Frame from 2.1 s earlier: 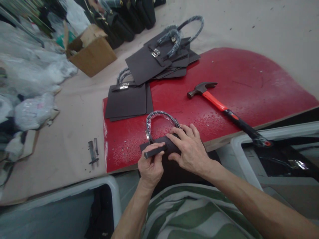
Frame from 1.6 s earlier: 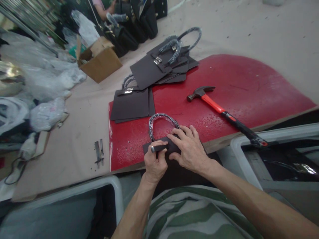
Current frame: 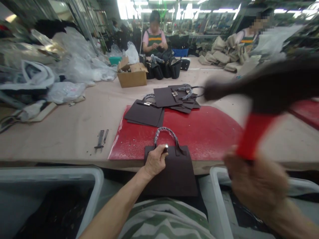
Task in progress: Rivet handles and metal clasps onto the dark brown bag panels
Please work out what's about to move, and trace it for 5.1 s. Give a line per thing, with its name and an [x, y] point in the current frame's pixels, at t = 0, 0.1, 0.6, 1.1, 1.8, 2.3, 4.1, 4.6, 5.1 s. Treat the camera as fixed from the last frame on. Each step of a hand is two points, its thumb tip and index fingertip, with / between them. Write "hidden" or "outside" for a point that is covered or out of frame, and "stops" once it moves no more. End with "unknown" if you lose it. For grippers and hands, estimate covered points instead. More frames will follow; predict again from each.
claw hammer with red and black handle: [250, 143] [204, 165] [205, 140] [210, 145] [210, 145] [210, 145] hidden [212, 148] [210, 149]
flat dark metal punch: [165, 148] [165, 149] [166, 149] [167, 148] [170, 146] [172, 146] [172, 148] [172, 148] [170, 145]
right hand: [223, 155]/[226, 167] [207, 165]/[215, 174] [199, 149]/[199, 141] [173, 162]/[171, 146] stops

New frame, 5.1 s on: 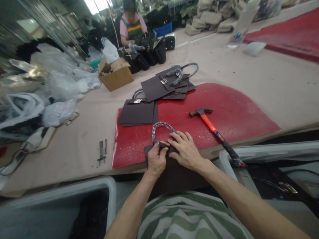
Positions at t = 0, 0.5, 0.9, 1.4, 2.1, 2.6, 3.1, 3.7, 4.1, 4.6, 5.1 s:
claw hammer with red and black handle: [215, 131] [215, 131] [215, 131] [215, 131] [215, 131] [215, 131] [215, 131] [210, 134] [221, 122] [196, 151] [209, 134]
flat dark metal punch: [160, 144] [97, 138] [96, 136] [91, 146] stops
thin round metal punch: [105, 146] [105, 146] [105, 146] [119, 145] [148, 144] [158, 144] [161, 142] [165, 145] stops
left hand: [164, 146]/[165, 145] [101, 143]/[102, 145] [97, 143]/[96, 144] [109, 142]/[105, 145] [146, 139]/[142, 135] [158, 144]/[157, 144] [163, 144]/[165, 144] [165, 146]/[168, 146] stops
right hand: [169, 154]/[166, 141] [168, 150]/[167, 139] [167, 150]/[167, 139] [168, 154]/[166, 140] [167, 158]/[166, 140] [167, 158]/[166, 140] [168, 157]/[166, 141] [208, 134]/[212, 133] [211, 129]/[217, 138] [206, 145]/[215, 152] [205, 133]/[206, 132]

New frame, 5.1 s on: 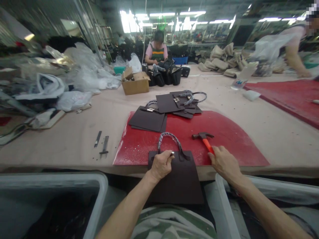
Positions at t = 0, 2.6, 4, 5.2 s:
dark brown bag panel with handle and clasp: [147, 119] [147, 119] [143, 132] [179, 177]
thin round metal punch: [172, 154] [107, 140] stops
left hand: [171, 155]/[173, 156] [55, 202]/[56, 196] [128, 116]/[127, 119] [165, 170]/[163, 153]
right hand: [207, 151]/[208, 151] [178, 148]/[179, 145] [177, 148]/[177, 142] [175, 165]/[178, 151]

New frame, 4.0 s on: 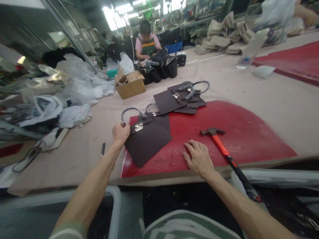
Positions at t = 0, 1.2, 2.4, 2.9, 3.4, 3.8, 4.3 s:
dark brown bag panel with handle and clasp: [147, 139] [192, 183] [194, 181] stops
two-pronged metal punch: [109, 157] [109, 157] [109, 157] [109, 157] [109, 157] [105, 160] [153, 169]
left hand: [128, 126]/[127, 129] [175, 178]/[170, 160] [172, 173]/[170, 158] [128, 154]/[130, 154] [115, 159]/[110, 161] [110, 162]/[107, 161] [158, 170]/[156, 167]
right hand: [185, 153]/[184, 145] [186, 172]/[186, 155] [177, 173]/[177, 157] [177, 170]/[174, 151] [176, 172]/[177, 156] stops

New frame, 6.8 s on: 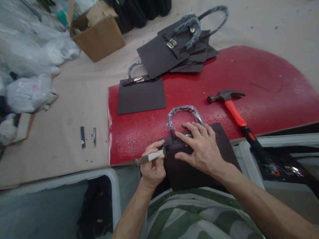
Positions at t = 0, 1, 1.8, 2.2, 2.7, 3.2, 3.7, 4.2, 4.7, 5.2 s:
two-pronged metal punch: [151, 157] [150, 156] [147, 171] [151, 171] [150, 167] [147, 174] [151, 165] [154, 159] [156, 157] [156, 156]
left hand: [162, 155]/[159, 151] [162, 155]/[159, 151] [156, 166]/[153, 163] [159, 167]/[157, 163] [158, 164]/[156, 160] [158, 169]/[154, 165] [162, 157]/[158, 153] [163, 153]/[159, 150] [164, 152]/[162, 149] [164, 151]/[162, 149]
right hand: [175, 153]/[176, 133] [173, 150]/[175, 133] [174, 145]/[175, 131] [174, 152]/[175, 133] stops

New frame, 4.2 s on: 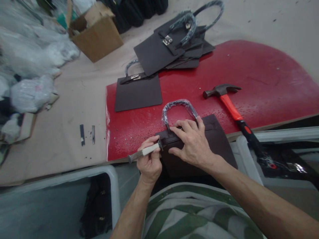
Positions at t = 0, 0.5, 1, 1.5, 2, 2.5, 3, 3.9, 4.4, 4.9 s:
claw hammer with red and black handle: [240, 121] [240, 121] [240, 121] [240, 121] [240, 121] [240, 121] [240, 121] [238, 117] [310, 82] hidden
two-pronged metal punch: [146, 151] [148, 150] [148, 150] [149, 153] [150, 148] [159, 142] [155, 143] [161, 139] [163, 136] [164, 135]
left hand: [157, 148]/[153, 144] [159, 147]/[156, 143] [159, 146]/[157, 143] [160, 147]/[157, 144] [160, 145]/[159, 141] [164, 141]/[167, 139] [162, 143]/[165, 141] [164, 143]/[167, 139] stops
right hand: [169, 147]/[170, 129] [169, 147]/[170, 129] [170, 148]/[170, 129] [170, 147]/[171, 129] [170, 146]/[170, 130] [170, 146]/[170, 129] [171, 148]/[171, 130] [234, 118]/[238, 114] [289, 101]/[279, 116] unknown

